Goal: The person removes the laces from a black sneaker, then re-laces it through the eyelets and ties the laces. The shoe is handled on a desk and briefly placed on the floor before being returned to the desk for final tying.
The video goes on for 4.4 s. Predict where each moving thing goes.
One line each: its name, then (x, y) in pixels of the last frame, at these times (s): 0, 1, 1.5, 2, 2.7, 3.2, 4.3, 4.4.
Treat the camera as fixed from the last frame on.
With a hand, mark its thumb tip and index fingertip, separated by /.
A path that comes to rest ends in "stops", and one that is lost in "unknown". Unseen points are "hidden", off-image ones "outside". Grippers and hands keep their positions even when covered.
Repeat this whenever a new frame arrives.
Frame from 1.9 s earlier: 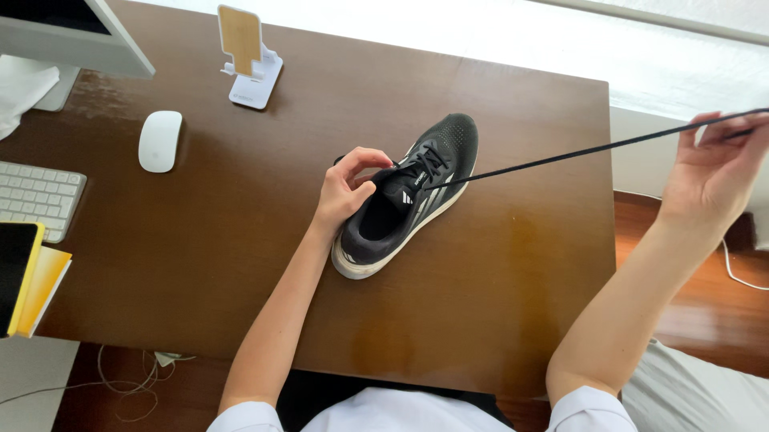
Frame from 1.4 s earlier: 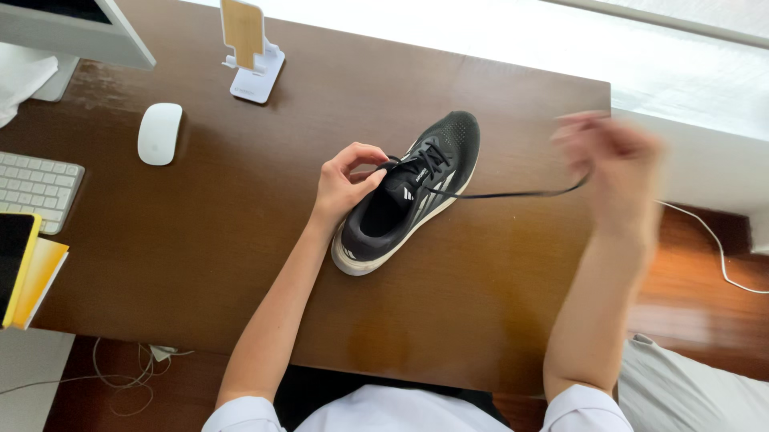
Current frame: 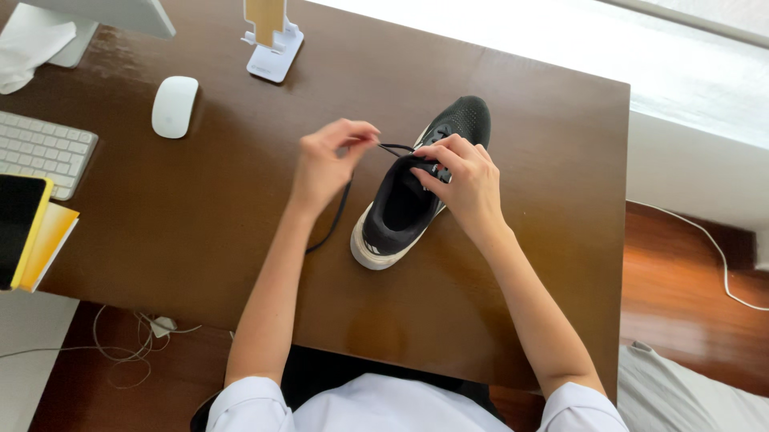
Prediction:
black sneaker with white stripes: (421, 186) (412, 194) (412, 194) (417, 200) (411, 199) (413, 191) (416, 184) (417, 184)
black shoelace: (387, 148) (366, 183) (392, 169) (339, 171) (320, 210) (404, 169) stops
left hand: (373, 138)/(374, 129) (249, 218)/(259, 205) (384, 171)/(381, 140) (212, 144)/(219, 123) (150, 177)/(159, 159) (416, 197)/(432, 181) (440, 195)/(447, 187) (441, 195)/(448, 185)
right hand: (418, 170)/(421, 155) (444, 169)/(439, 154) (423, 209)/(425, 153) (426, 217)/(422, 159) (438, 201)/(437, 187) (441, 189)/(440, 182) (450, 196)/(449, 185) (449, 196)/(448, 188)

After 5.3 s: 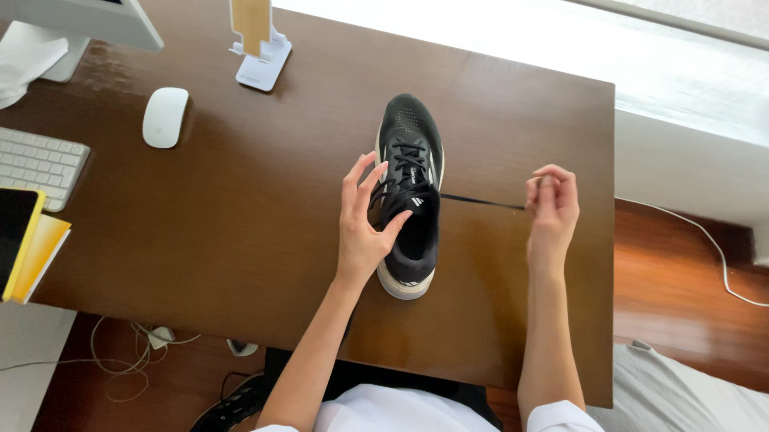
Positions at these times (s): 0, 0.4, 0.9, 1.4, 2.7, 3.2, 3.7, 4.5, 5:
black sneaker with white stripes: (408, 196) (411, 195) (413, 197) (410, 195) (410, 195) (410, 195) (410, 187) (423, 180) (245, 268)
black shoelace: (442, 194) (442, 193) (439, 196) (415, 185) (409, 191) (412, 180) (412, 175) (417, 158) hidden
left hand: (410, 214)/(386, 164) (410, 211)/(381, 159) (399, 200)/(388, 180) (371, 188)/(374, 203) (418, 243)/(411, 231) (380, 216)/(370, 174) (416, 216)/(411, 210) (410, 211)/(393, 180) (162, 387)/(134, 343)
right hand: (544, 176)/(536, 174) (497, 202)/(497, 217) (502, 194)/(502, 192) (470, 194)/(466, 216) (426, 232)/(423, 225) (438, 229)/(456, 187) (428, 230)/(421, 205) (442, 215)/(447, 185) (300, 290)/(293, 276)

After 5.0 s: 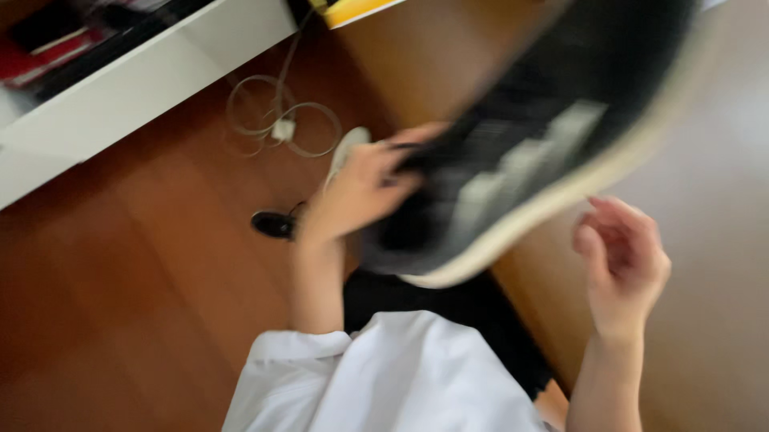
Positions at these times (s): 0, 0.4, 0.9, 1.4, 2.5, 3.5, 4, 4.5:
black sneaker with white stripes: (535, 150) (268, 162) (301, 196) (315, 196) (315, 196) (315, 196) (315, 196) hidden
left hand: (412, 182)/(439, 130) (252, 185)/(248, 185) (293, 199)/(277, 188) (287, 178)/(292, 170) (683, 283)/(755, 237) unknown
right hand: (583, 222)/(593, 207) (459, 170)/(457, 157) (484, 181)/(479, 181) (417, 186)/(412, 181) outside outside outside outside

